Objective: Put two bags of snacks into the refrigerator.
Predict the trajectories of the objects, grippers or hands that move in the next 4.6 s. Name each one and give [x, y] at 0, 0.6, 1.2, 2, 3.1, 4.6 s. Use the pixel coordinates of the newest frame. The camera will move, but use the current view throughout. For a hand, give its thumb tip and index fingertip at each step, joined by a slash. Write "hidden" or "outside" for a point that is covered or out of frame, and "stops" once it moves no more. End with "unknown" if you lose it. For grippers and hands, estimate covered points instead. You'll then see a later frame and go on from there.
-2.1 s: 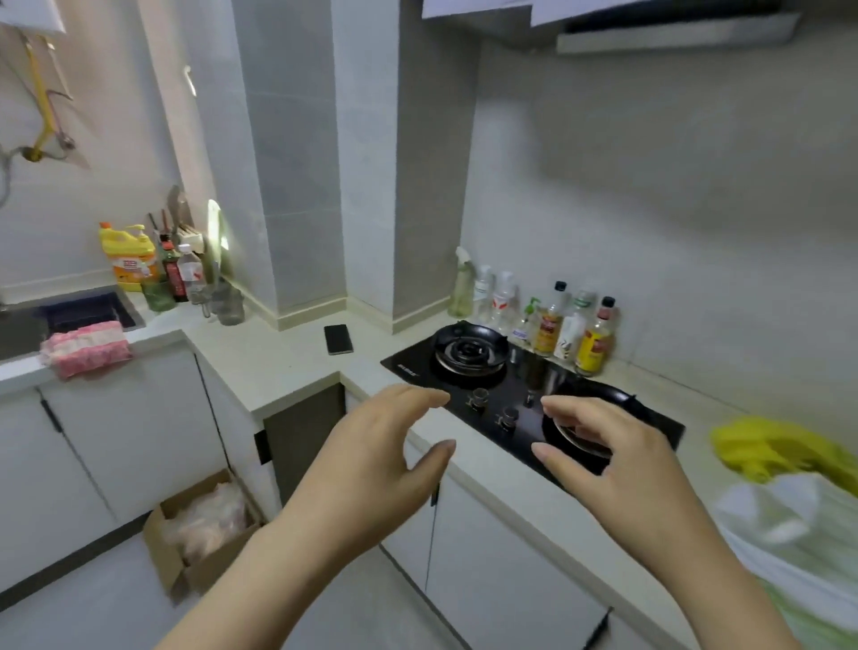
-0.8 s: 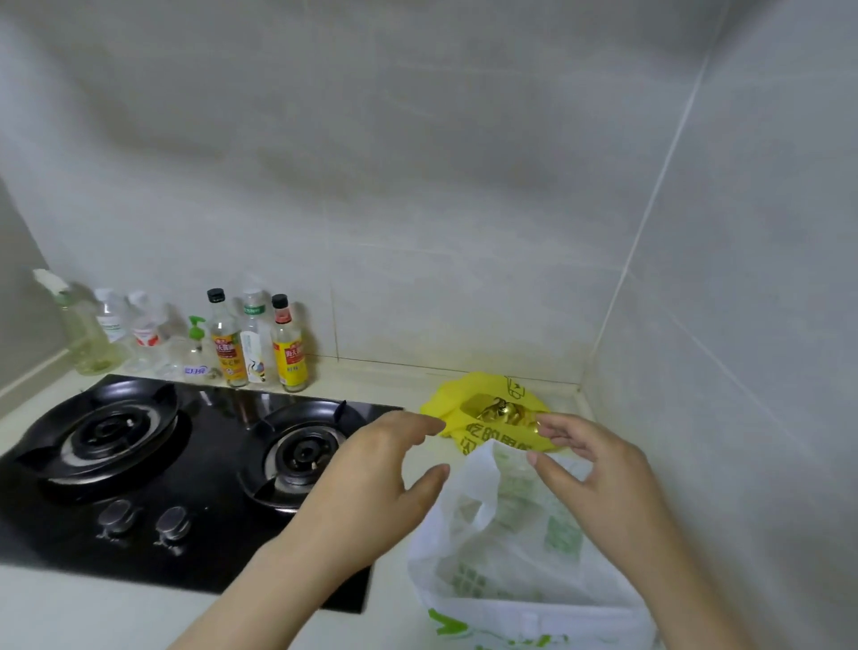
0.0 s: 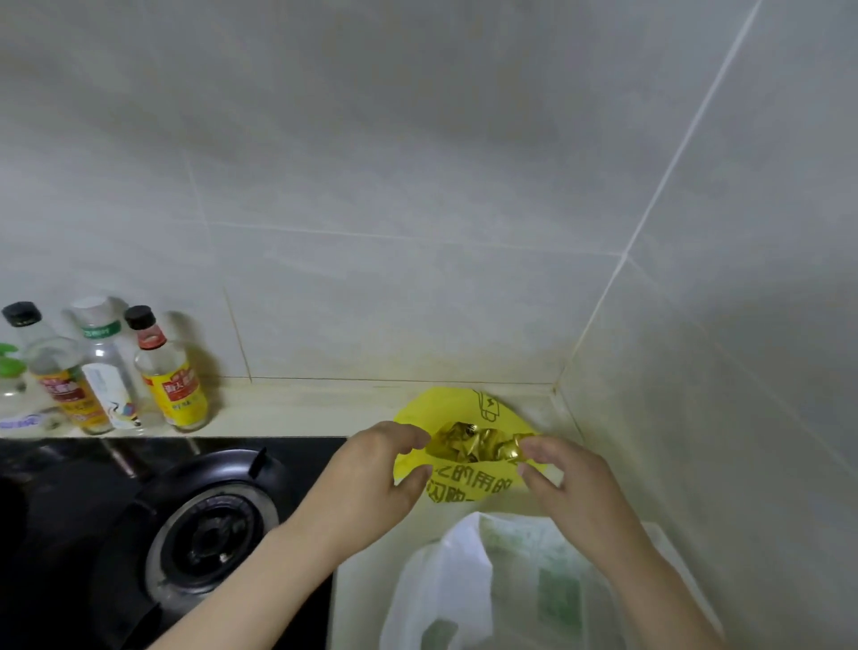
long gold foil snack bag: [460, 441] [460, 441] [460, 441] [475, 447] [470, 469] [414, 420]
gold foil snack bag: [503, 448] [503, 448] [503, 448] [518, 453] [515, 458] [520, 430]
left hand: [432, 464]/[436, 433] [461, 437]/[462, 427] [459, 433]/[452, 416] [484, 453]/[461, 447] [483, 488]/[460, 462] [431, 451]/[416, 436]
right hand: [520, 468]/[514, 445] [506, 441]/[498, 434] [498, 445]/[493, 417] [511, 470]/[516, 438] [510, 471]/[512, 449] [496, 439]/[511, 418]

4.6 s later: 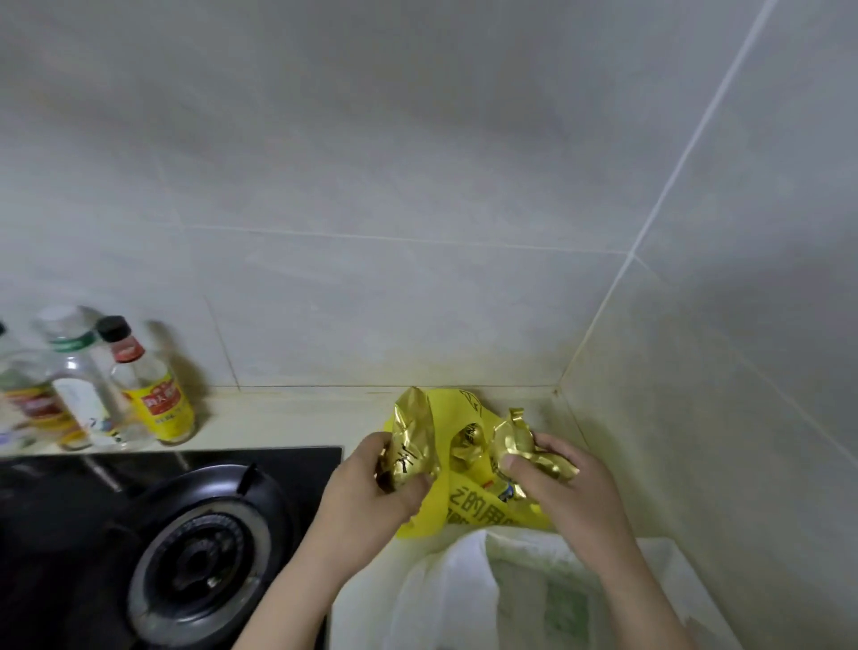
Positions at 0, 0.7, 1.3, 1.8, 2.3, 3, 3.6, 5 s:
long gold foil snack bag: [410, 440] [302, 489] outside hidden hidden hidden hidden hidden
gold foil snack bag: [526, 450] [430, 450] outside hidden hidden hidden hidden hidden
left hand: [430, 474]/[413, 457] [338, 504]/[323, 508] outside unknown
right hand: [500, 459]/[516, 434] [413, 470]/[420, 441] outside unknown

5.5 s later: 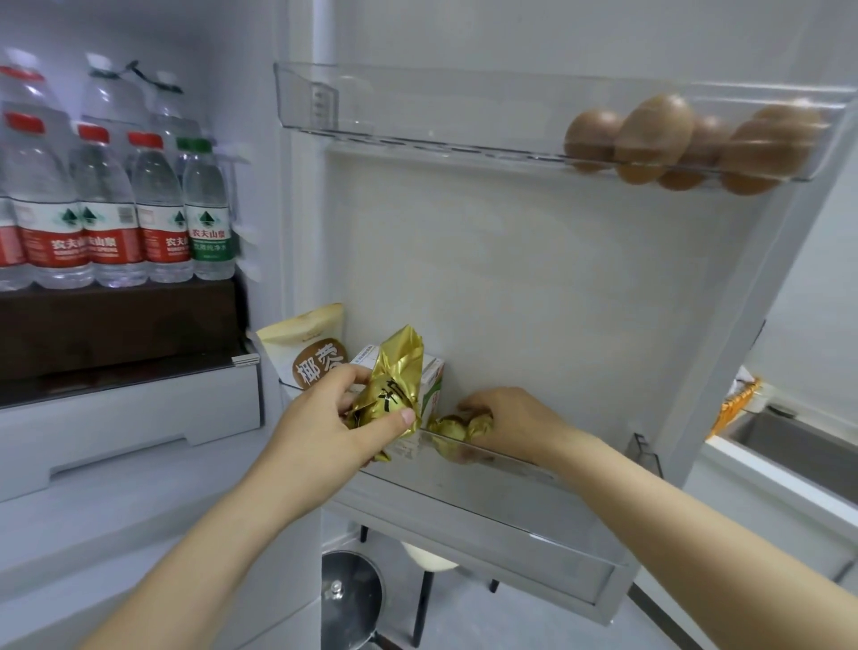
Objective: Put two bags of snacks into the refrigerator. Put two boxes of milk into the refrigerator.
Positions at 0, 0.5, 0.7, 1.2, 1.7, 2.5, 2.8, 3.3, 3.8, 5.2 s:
long gold foil snack bag: [389, 389] [469, 382] [481, 406] [486, 435] [473, 472] [464, 471] [464, 471] [464, 471] [464, 471] hidden
left hand: [416, 415]/[387, 379] [465, 410]/[461, 355] [468, 426]/[460, 387] [469, 432]/[478, 420] [451, 445]/[465, 435] [479, 414]/[462, 395] [481, 419]/[470, 407] [466, 423]/[463, 396] [693, 601]/[709, 546] unknown
right hand: [453, 442]/[455, 418] [538, 426]/[539, 411] [542, 422]/[542, 407] [541, 419]/[545, 405] [542, 418]/[546, 406] [540, 418]/[545, 406] [541, 419]/[546, 406] [566, 433]/[573, 414] outside unknown

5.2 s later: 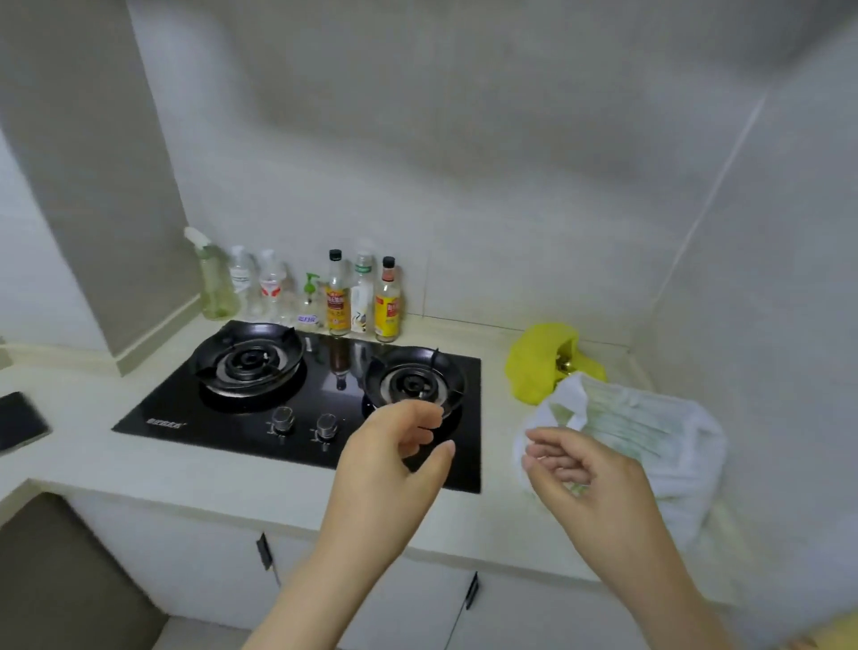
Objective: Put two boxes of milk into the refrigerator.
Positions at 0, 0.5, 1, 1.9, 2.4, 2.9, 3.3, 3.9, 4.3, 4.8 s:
yellow plastic bag: [547, 359] [547, 359] [547, 359] [547, 359] [547, 359] [563, 366] [564, 367] [566, 358] [558, 364] [558, 372]
left hand: [447, 442]/[449, 415] [567, 387]/[568, 370] [566, 357]/[570, 344] [549, 343]/[553, 334] [569, 357]/[574, 354] [555, 357]/[557, 340] [553, 341]/[554, 314] [555, 336]/[549, 304] [546, 372]/[541, 320] [536, 395]/[534, 338]
right hand: [527, 466]/[522, 441] [629, 404]/[627, 385] [628, 376]/[630, 360] [592, 360]/[589, 355] [586, 366]/[579, 360] [581, 365]/[592, 385] [606, 373]/[601, 366] [596, 353]/[611, 329] [593, 365]/[601, 345] [575, 377]/[571, 335]

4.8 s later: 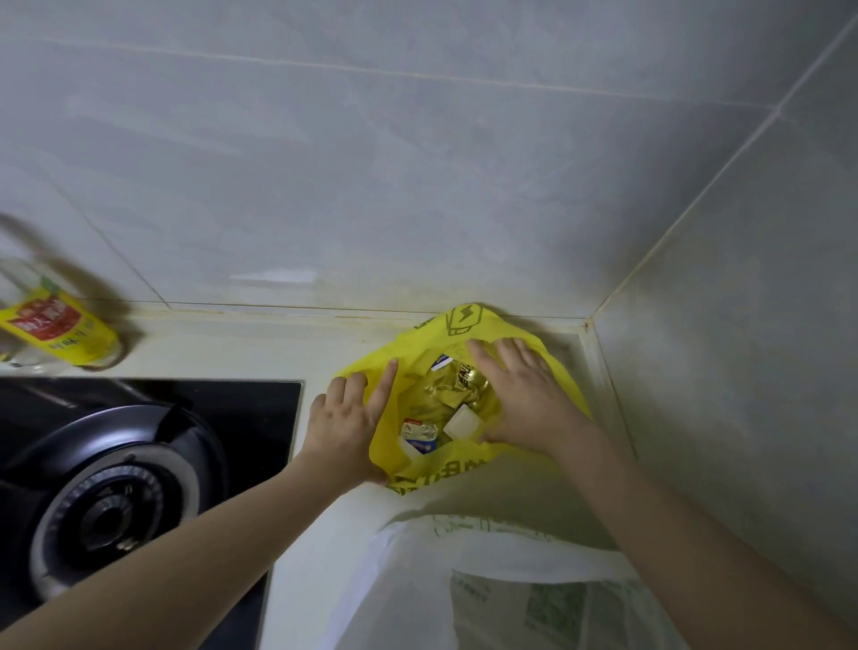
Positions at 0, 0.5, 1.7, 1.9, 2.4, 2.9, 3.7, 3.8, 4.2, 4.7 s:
yellow plastic bag: [449, 399] [463, 405] [435, 410] [431, 411] [436, 408] [445, 408] [451, 404] [450, 404] [456, 406] [460, 407]
small white and blue milk boxes: [432, 432] [432, 432] [432, 432] [432, 432] [402, 449] [415, 428] [449, 408] [460, 406] [490, 404] [499, 406]
left hand: [395, 478]/[388, 355] [427, 431]/[401, 387] [390, 501]/[367, 482] [384, 506]/[366, 464] [404, 461]/[419, 429] [423, 437]/[414, 407] [450, 420]/[432, 406] [460, 417]/[438, 411] [476, 417]/[448, 412] [472, 423]/[448, 412]
right hand: [474, 434]/[471, 333] [491, 415]/[493, 371] [470, 425]/[470, 387] [462, 425]/[462, 387] [469, 417]/[469, 379] [477, 451]/[472, 387] [495, 439]/[491, 373] [507, 437]/[502, 370] [517, 433]/[515, 370] [519, 435]/[520, 370]

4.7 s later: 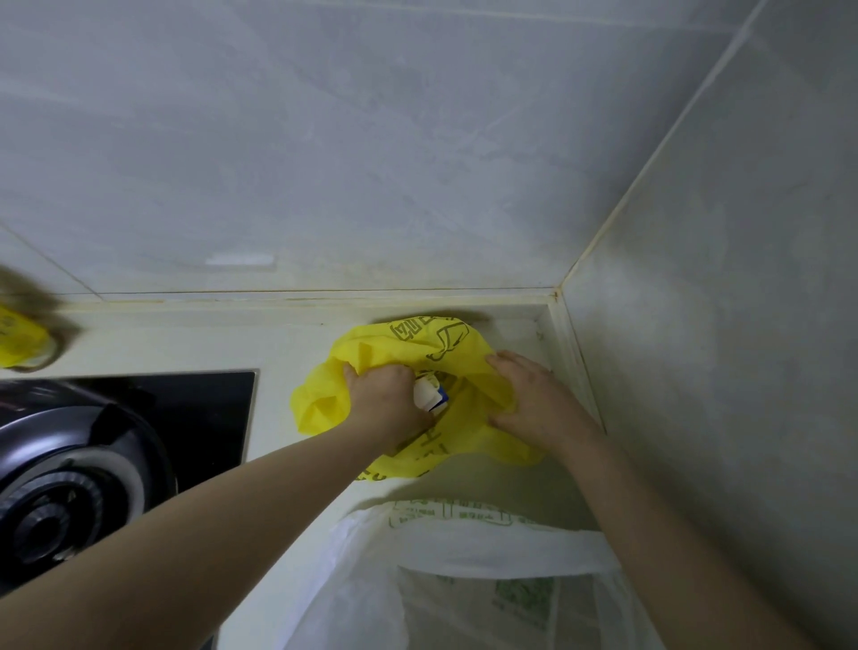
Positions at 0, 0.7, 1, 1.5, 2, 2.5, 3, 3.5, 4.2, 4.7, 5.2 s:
yellow plastic bag: [426, 389] [401, 376] [395, 360] [377, 404] [378, 419] stops
small white and blue milk boxes: [430, 393] [366, 351] [359, 326] [351, 345] [373, 353] [374, 383] [381, 379] [384, 383] [365, 364] [337, 367] [327, 359]
gold foil snack bag: hidden [398, 407] [398, 407] [398, 407] [398, 407] [398, 407] [398, 407] [398, 407] [398, 407] [393, 414] [400, 389]
left hand: [436, 405]/[410, 395] [384, 360]/[347, 362] [378, 335]/[338, 342] [365, 347]/[329, 370] [390, 360]/[346, 373] [370, 389]/[345, 393] [380, 387]/[357, 381] [388, 397]/[372, 366] [382, 370]/[344, 380] [354, 372]/[311, 386] [346, 365]/[304, 382]
right hand: [485, 415]/[485, 347] [437, 372]/[421, 318] [431, 335]/[430, 287] [415, 382]/[409, 371] [427, 374]/[412, 380] [428, 375]/[425, 347] [431, 369]/[433, 379] [433, 371]/[430, 371] [420, 414]/[422, 394] [404, 440]/[413, 394] [415, 397]/[436, 358]

